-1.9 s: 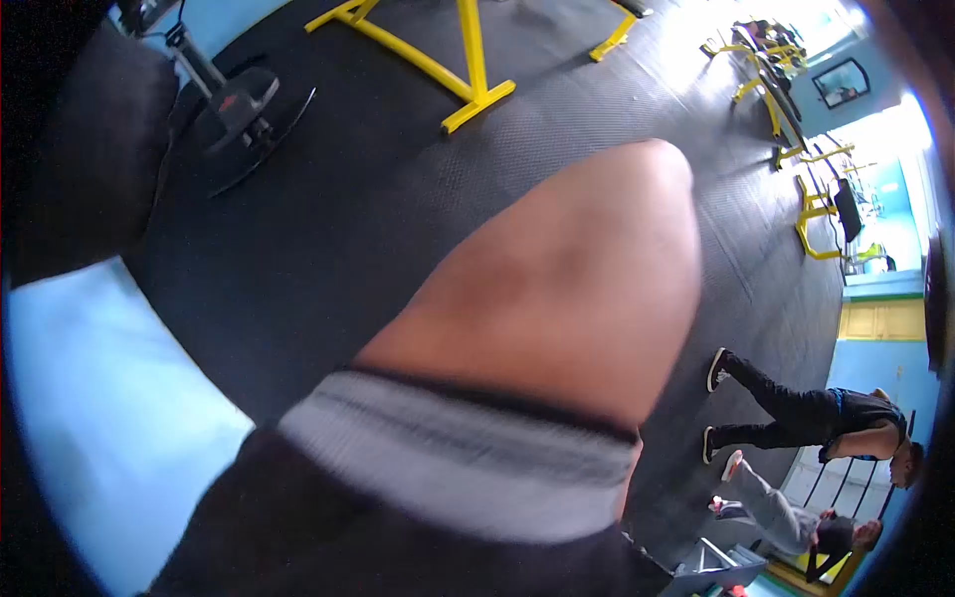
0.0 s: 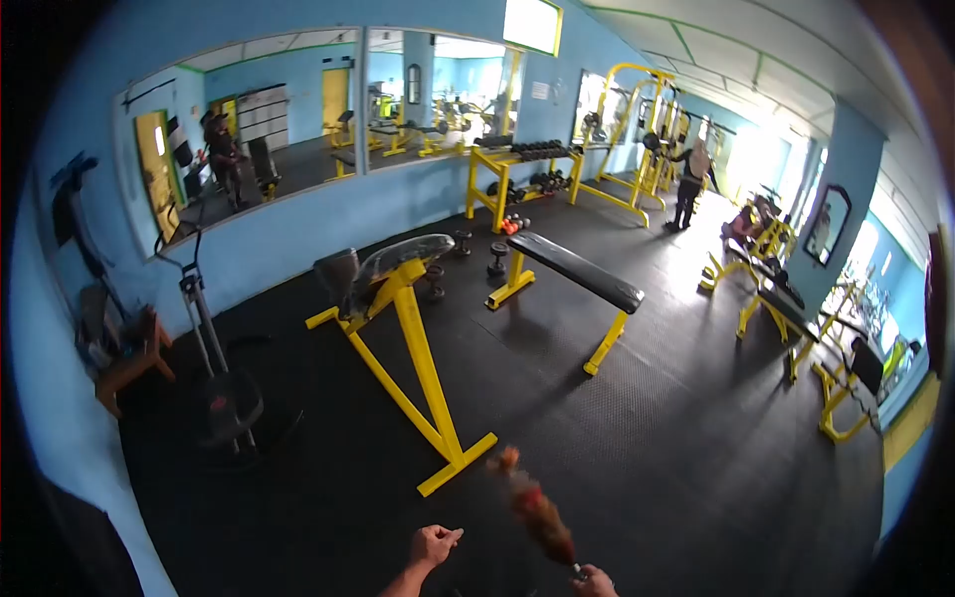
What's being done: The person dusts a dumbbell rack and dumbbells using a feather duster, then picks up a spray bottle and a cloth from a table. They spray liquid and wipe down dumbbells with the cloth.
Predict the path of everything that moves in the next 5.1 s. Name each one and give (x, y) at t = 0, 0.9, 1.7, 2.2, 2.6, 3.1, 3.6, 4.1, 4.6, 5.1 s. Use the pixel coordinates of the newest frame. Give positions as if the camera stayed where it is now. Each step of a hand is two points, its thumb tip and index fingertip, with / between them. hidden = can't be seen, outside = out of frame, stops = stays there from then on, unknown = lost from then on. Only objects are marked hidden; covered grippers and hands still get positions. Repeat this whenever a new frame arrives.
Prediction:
brown feather duster: (539, 515) (613, 368) (699, 331) (710, 291) (703, 265) (693, 249) (675, 228) (639, 203) (599, 182) (569, 172)
left hand: (460, 532)/(452, 541) (582, 403)/(569, 400) (669, 298)/(668, 299) (687, 270)/(687, 274) (682, 245)/(678, 243) (678, 241)/(670, 241) (666, 227)/(662, 229) (643, 198)/(641, 202) (609, 189)/(608, 193) (569, 174)/(561, 174)
right hand: (564, 582)/(568, 573) (638, 421)/(639, 418) (723, 365)/(722, 365) (734, 314)/(733, 313) (725, 283)/(724, 283) (714, 259)/(713, 261) (694, 235)/(692, 235) (659, 212)/(657, 211) (619, 188)/(616, 187) (586, 175)/(584, 176)

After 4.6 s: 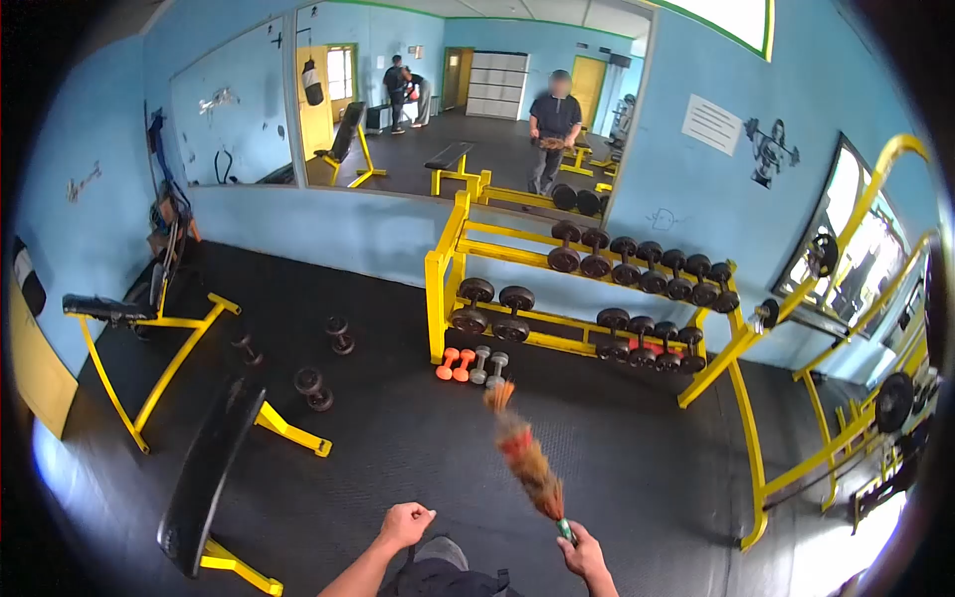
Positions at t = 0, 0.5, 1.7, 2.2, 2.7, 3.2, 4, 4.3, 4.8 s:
brown feather duster: (531, 464) (551, 356) (566, 262) (553, 259) (566, 256) (566, 265) (498, 245) (504, 234) (526, 226)
left hand: (434, 515)/(427, 519) (508, 362)/(497, 347) (498, 257)/(484, 255) (511, 254)/(498, 254) (506, 254)/(493, 256) (498, 247)/(485, 249) (486, 247)/(474, 249) (473, 249)/(464, 249) (479, 245)/(475, 246)
right hand: (558, 541)/(567, 525) (578, 403)/(583, 397) (595, 269)/(595, 270) (591, 268)/(592, 268) (602, 261)/(604, 263) (598, 271)/(600, 271) (540, 256)/(538, 253) (534, 244)/(535, 245) (554, 227)/(558, 232)

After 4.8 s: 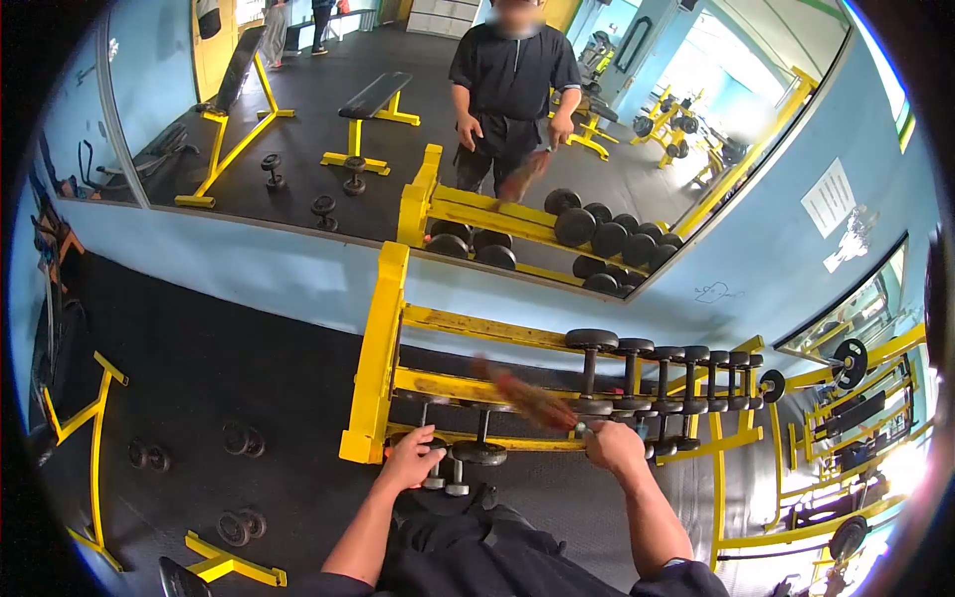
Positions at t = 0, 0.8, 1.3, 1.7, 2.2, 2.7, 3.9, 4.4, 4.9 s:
brown feather duster: (534, 400) (560, 355) (529, 355) (493, 331) (462, 310) (444, 292) (392, 374) (336, 397) (338, 356)
left hand: (438, 453)/(425, 429) (394, 461)/(375, 442) (407, 449)/(386, 431) (413, 453)/(390, 436) (406, 461)/(383, 448) (404, 463)/(380, 448) (392, 485)/(369, 473) (371, 478)/(351, 466) (351, 491)/(331, 479)
right hand: (600, 437)/(602, 435) (626, 379)/(631, 381) (596, 384)/(600, 383) (550, 376)/(551, 371) (511, 359)/(512, 353) (473, 352)/(473, 354) (469, 397)/(464, 382) (351, 369)/(345, 363) (352, 341)/(350, 333)

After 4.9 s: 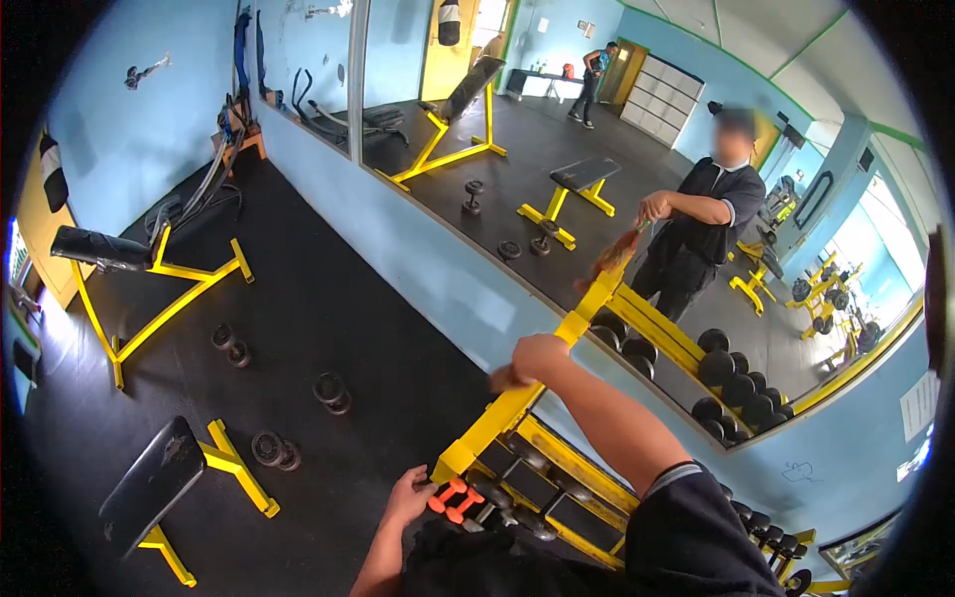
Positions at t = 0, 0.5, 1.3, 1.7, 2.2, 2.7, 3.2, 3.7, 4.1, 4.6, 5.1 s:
brown feather duster: (507, 378) (477, 437) (546, 468) (526, 471) (504, 489) (515, 451) (523, 455) (508, 465) (470, 509) (489, 526) (507, 534)
left hand: (437, 486)/(423, 468) (458, 477)/(445, 456) (489, 490)/(493, 455) (477, 502)/(482, 467) (482, 484)/(488, 475) (490, 478)/(493, 472) (486, 480)/(490, 473) (476, 495)/(485, 483) (476, 490)/(483, 483) stops
right hand: (527, 372)/(526, 366) (532, 426)/(534, 421) (562, 510)/(563, 509) (515, 513)/(518, 511) (512, 520)/(510, 520) (516, 484)/(519, 476) (509, 487)/(513, 485) (486, 487)/(479, 489) (454, 539)/(451, 542) (460, 540)/(453, 539) (479, 552)/(470, 553)

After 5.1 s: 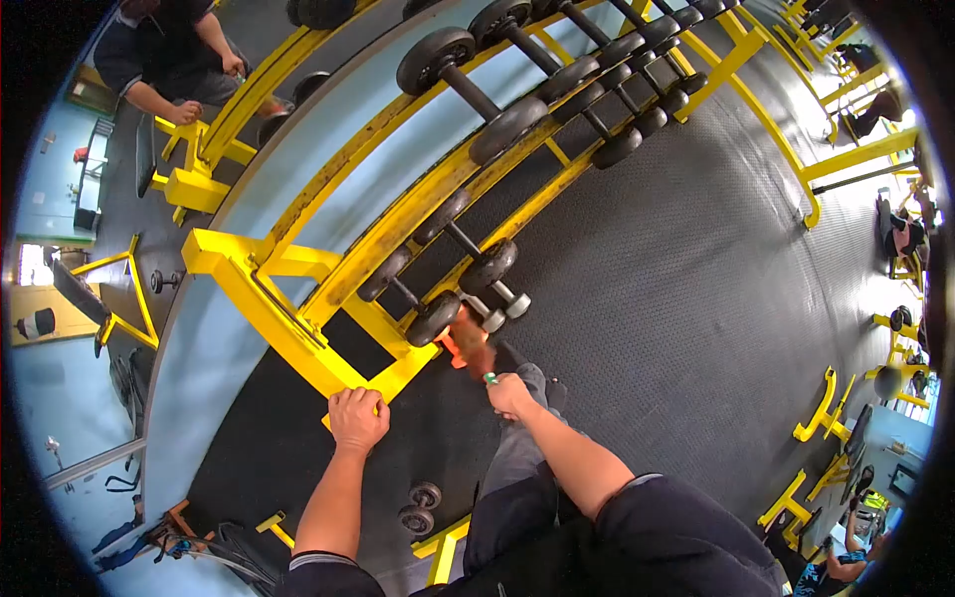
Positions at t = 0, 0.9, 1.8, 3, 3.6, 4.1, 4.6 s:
brown feather duster: (473, 343) (522, 276) (608, 176) (573, 132) (545, 163) (583, 93) (623, 124)
left hand: (380, 404)/(376, 403) (388, 400)/(381, 390) (524, 219)/(483, 167) (517, 199)/(483, 173) (513, 202)/(484, 203) (504, 203)/(476, 187) (481, 281)/(434, 261)
right hand: (490, 389)/(491, 396) (522, 311)/(517, 327) (609, 216)/(606, 222) (595, 165)/(596, 167) (574, 168)/(575, 172) (638, 122)/(640, 116) (716, 174)/(712, 163)

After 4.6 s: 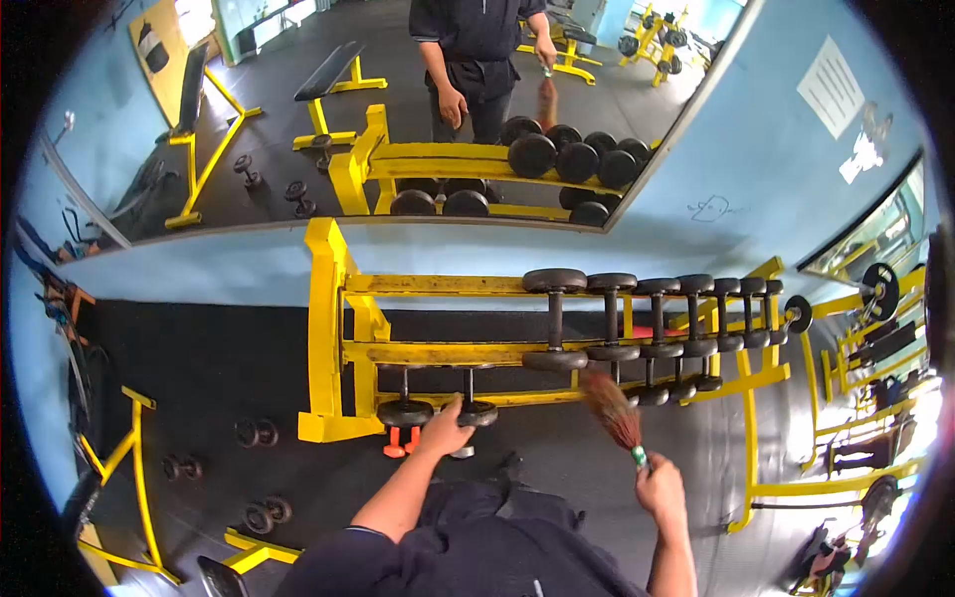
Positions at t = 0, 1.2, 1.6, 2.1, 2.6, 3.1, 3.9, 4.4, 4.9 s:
brown feather duster: (615, 412) (512, 416) (550, 430) (628, 429) (629, 433) (673, 415) (706, 418) (773, 393) (776, 359)
left hand: (472, 429)/(455, 395) (416, 407)/(404, 402) (485, 424)/(471, 411) (563, 426)/(547, 412) (605, 427)/(586, 415) (624, 434)/(606, 420) (587, 498)/(569, 488) (680, 435)/(663, 427) (706, 410)/(688, 403)
right hand: (641, 468)/(645, 460) (526, 483)/(533, 476) (543, 489)/(548, 480) (625, 487)/(627, 479) (653, 483)/(651, 475) (673, 474)/(671, 471) (710, 478)/(712, 473) (777, 436)/(776, 432) (800, 364)/(796, 366)

